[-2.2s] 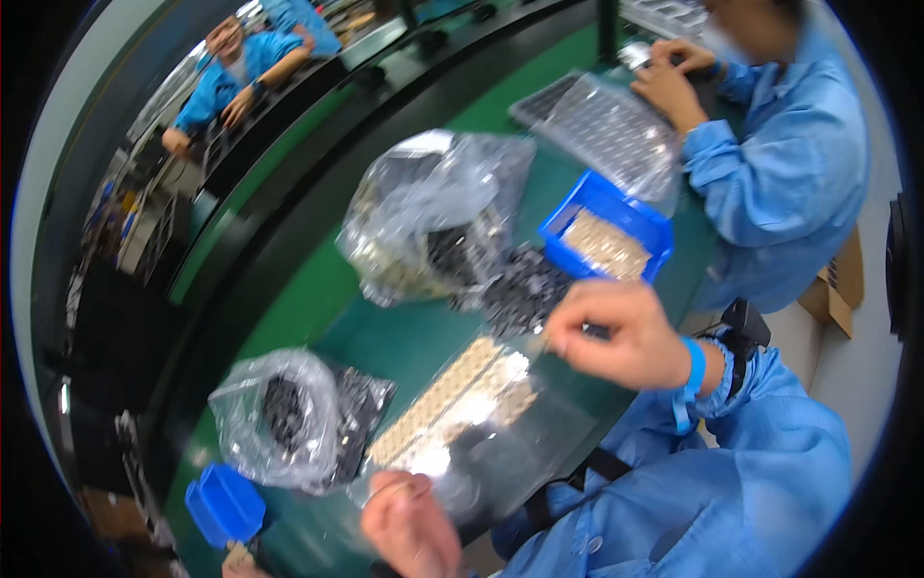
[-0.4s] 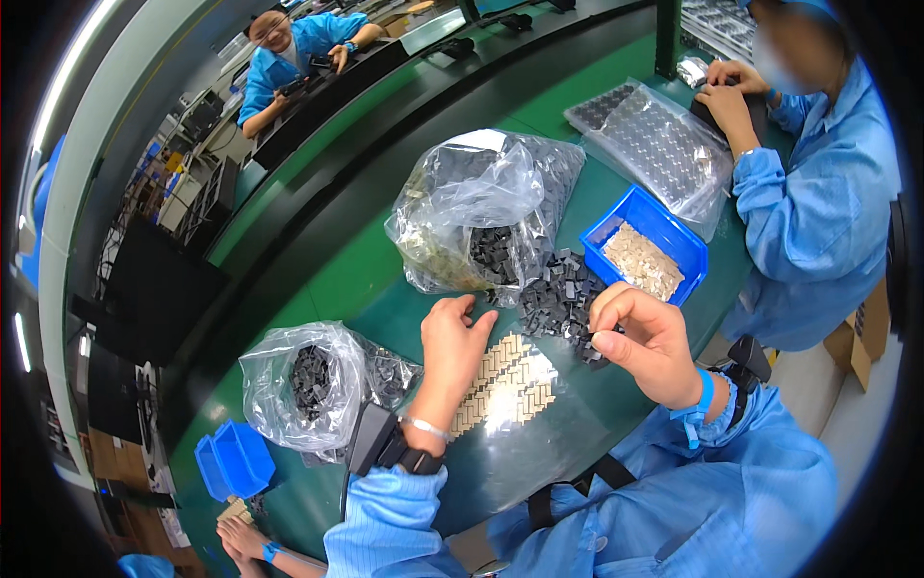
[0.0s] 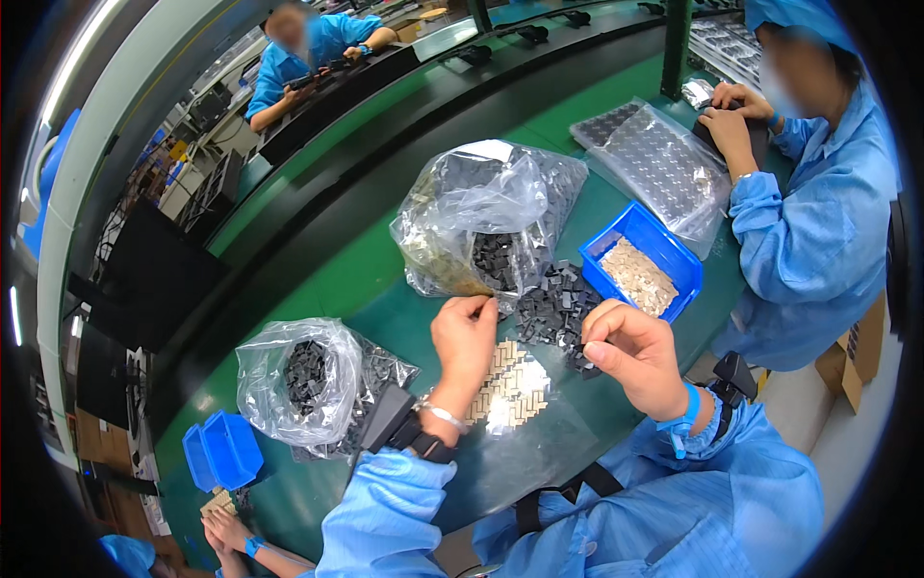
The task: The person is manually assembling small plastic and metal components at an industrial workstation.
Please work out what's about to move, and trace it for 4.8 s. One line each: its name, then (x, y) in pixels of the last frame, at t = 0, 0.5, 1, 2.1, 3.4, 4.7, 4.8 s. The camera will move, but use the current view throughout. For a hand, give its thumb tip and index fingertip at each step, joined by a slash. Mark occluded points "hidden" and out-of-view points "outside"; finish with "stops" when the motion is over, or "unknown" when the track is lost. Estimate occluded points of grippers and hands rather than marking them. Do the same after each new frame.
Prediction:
small black plastic part: (475, 358) (495, 431) hidden (498, 454) (499, 453) (491, 459) (492, 456)
small die-cut adhesive sticker: hidden (512, 420) hidden (499, 444) (499, 438) (491, 444) (491, 441)
left hand: (486, 304)/(480, 302) (478, 435)/(483, 407) (454, 473)/(456, 437) (504, 468)/(488, 442) (501, 468)/(487, 439) (492, 468)/(481, 443) (490, 466)/(482, 441)
right hand: (586, 355)/(590, 349) (529, 451)/(530, 410) (488, 468)/(472, 435) (514, 450)/(513, 446) (506, 452)/(518, 443) (498, 455)/(511, 445) (499, 451)/(510, 445)

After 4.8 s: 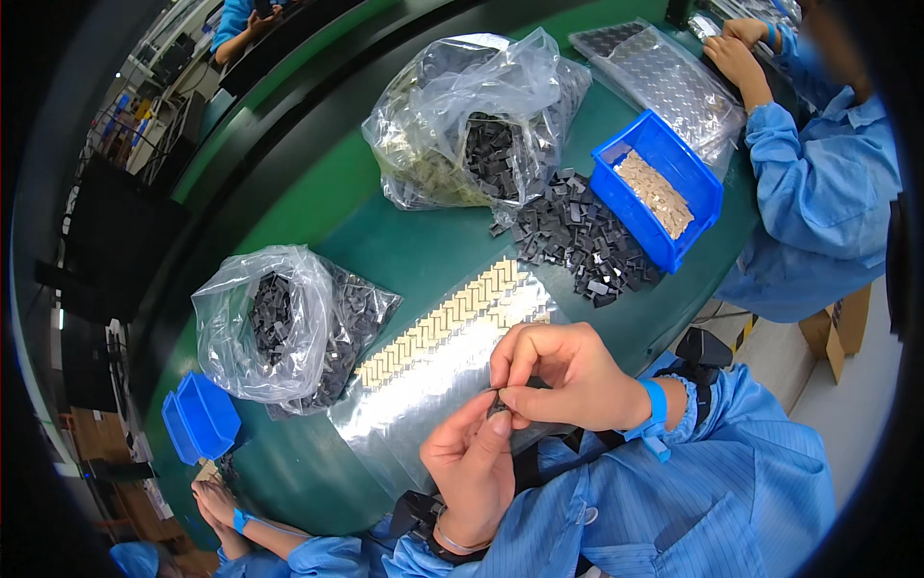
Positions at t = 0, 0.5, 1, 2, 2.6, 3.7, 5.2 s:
small black plastic part: (498, 409) (497, 407) (493, 406) (484, 398) (483, 406) hidden (480, 389)
left hand: (495, 421)/(484, 389) (496, 422)/(488, 393) (493, 423)/(485, 392) (478, 413)/(472, 392) (484, 421)/(464, 392) (485, 428)/(468, 383) (458, 394)/(485, 371)
right hand: (507, 403)/(520, 394) (504, 401)/(519, 391) (502, 411)/(522, 395) (498, 399)/(507, 397) (503, 412)/(494, 399) (485, 433)/(485, 420) (497, 398)/(480, 372)

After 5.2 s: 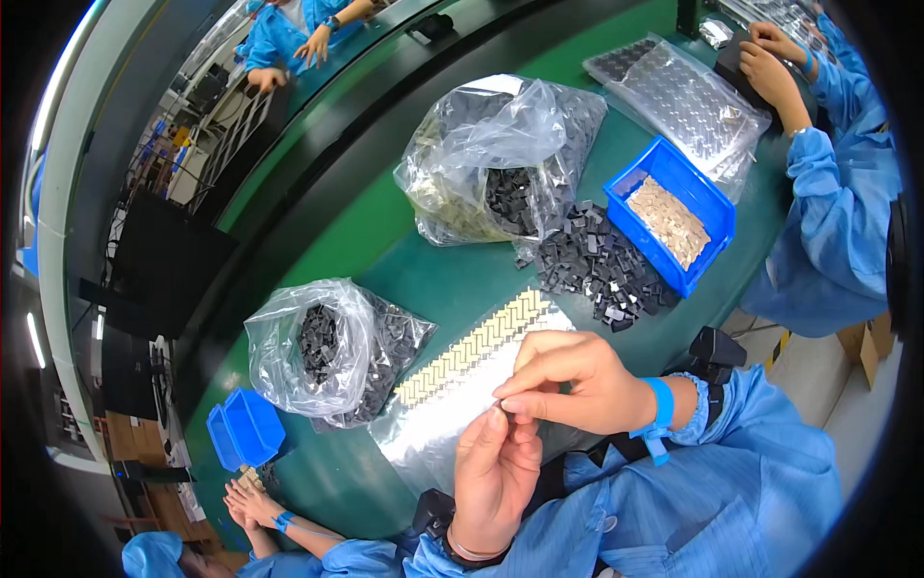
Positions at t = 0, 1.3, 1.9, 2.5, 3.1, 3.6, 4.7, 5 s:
small die-cut adhesive sticker: hidden hidden hidden (541, 416) (542, 435) (529, 422) (522, 428) (538, 404)
left hand: (481, 410)/(507, 390) (534, 400)/(512, 346) (532, 398)/(510, 346) (547, 447)/(550, 416) (546, 446)/(556, 435) (538, 438)/(543, 423) (529, 433)/(540, 425) (535, 420)/(550, 410)
right hand: (513, 413)/(498, 391) (547, 392)/(533, 369) (536, 361)/(536, 348) (580, 425)/(566, 420) (551, 431)/(546, 418) (551, 435)/(544, 419) (670, 248)/(669, 240) (567, 410)/(559, 391)

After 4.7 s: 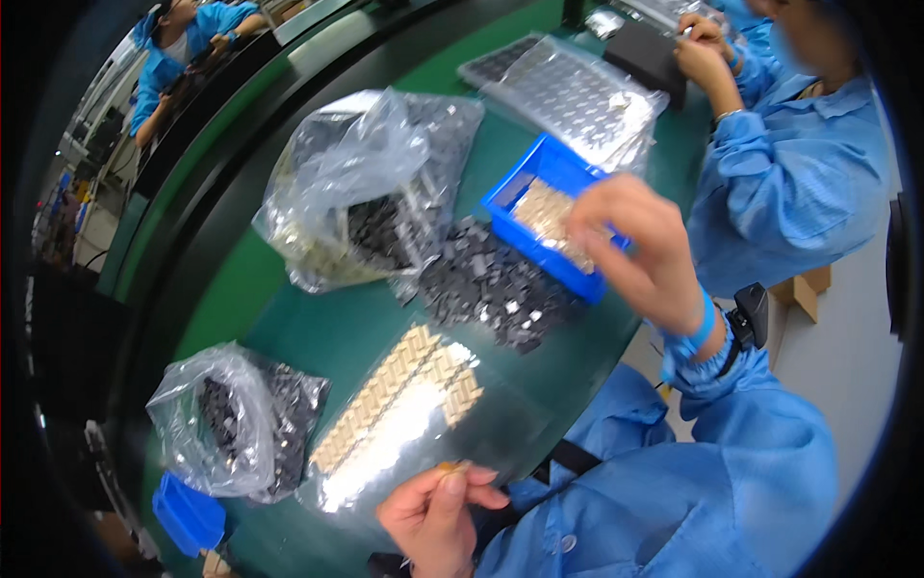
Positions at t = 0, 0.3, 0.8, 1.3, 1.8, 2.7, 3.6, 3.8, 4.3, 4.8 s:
small die-cut adhesive sticker: (452, 467) (460, 443) (461, 448) (429, 440) (441, 432) hidden hidden hidden hidden hidden
left hand: (460, 471)/(470, 460) (463, 458)/(477, 444) (458, 461)/(446, 434) (430, 450)/(428, 437) (448, 444)/(438, 424) (389, 503)/(398, 501) (490, 398)/(470, 383) (508, 367)/(502, 337) (520, 337)/(516, 318) (502, 334)/(503, 319)
right hand: (580, 252)/(577, 243) (493, 447)/(478, 429) (479, 449)/(486, 441) (454, 446)/(450, 440) (461, 443)/(451, 436) (584, 200)/(590, 196) (542, 353)/(546, 352) (603, 278)/(601, 276) (600, 293)/(602, 285) (588, 311)/(594, 302)

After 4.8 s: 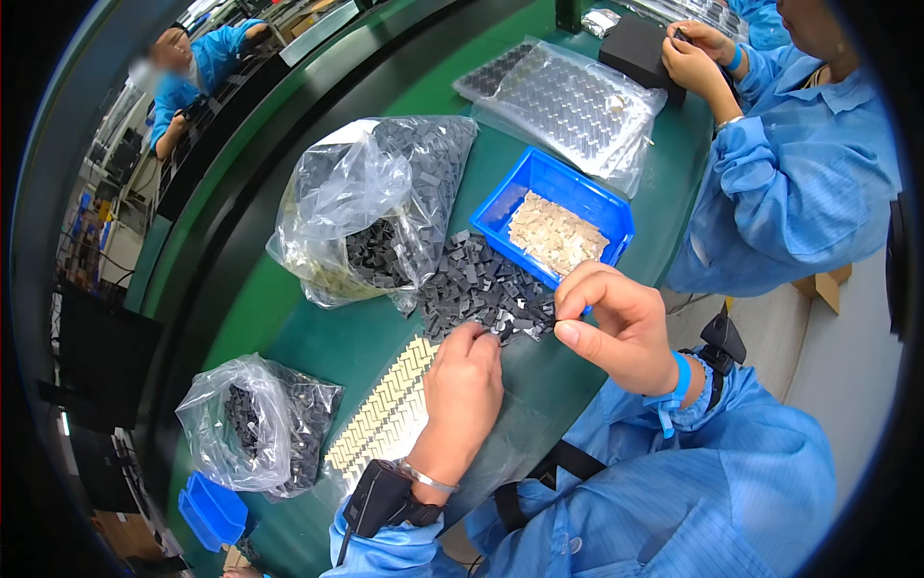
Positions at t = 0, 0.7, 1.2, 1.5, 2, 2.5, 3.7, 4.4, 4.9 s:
small black plastic part: hidden (452, 447) (466, 460) (458, 462) (471, 470) (458, 457) stops
small die-cut adhesive sticker: hidden (455, 442) (459, 448) (448, 453) (460, 460) (453, 452) (441, 439) (441, 439) (450, 438)
left hand: (493, 351)/(493, 337) (427, 452)/(446, 422) (449, 472)/(453, 440) (452, 469)/(441, 444) (463, 483)/(455, 444) (468, 468)/(454, 437) (463, 462)/(438, 439) stops
right hand: (558, 332)/(564, 323) (480, 467)/(467, 429) (476, 468)/(456, 436) (469, 471)/(449, 442) (483, 468)/(451, 443) (478, 460)/(454, 440) (461, 448)/(462, 445) (462, 449)/(464, 446) (458, 453)/(470, 445)

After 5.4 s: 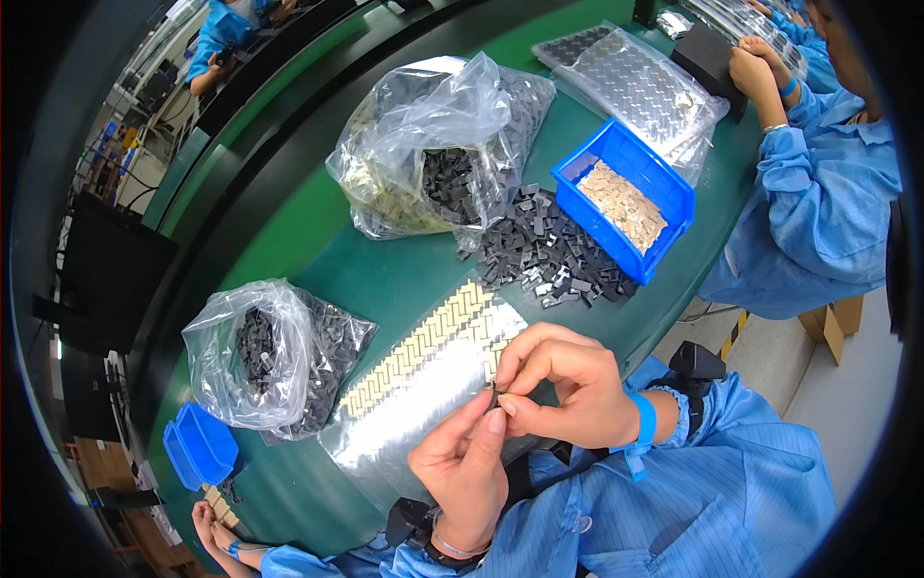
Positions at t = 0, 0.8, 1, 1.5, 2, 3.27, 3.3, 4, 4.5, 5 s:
small black plastic part: (495, 403) (497, 424) (502, 425) (490, 413) (492, 399) (488, 388) (487, 389) hidden hidden hidden
left hand: (494, 419)/(483, 389) (504, 434)/(472, 383) (509, 430)/(481, 382) (485, 430)/(488, 395) (461, 408)/(470, 382) (457, 393)/(483, 377) (458, 394)/(482, 378) (234, 400)/(208, 370) (492, 403)/(475, 354) (490, 393)/(479, 347)
right hand: (504, 405)/(524, 395) (514, 424)/(513, 423) (511, 427)/(521, 421) (493, 406)/(502, 419) (503, 414)/(504, 395) (504, 385)/(495, 395) (503, 386)/(494, 396) (517, 384)/(518, 377) (509, 394)/(505, 370) (504, 387)/(500, 367)

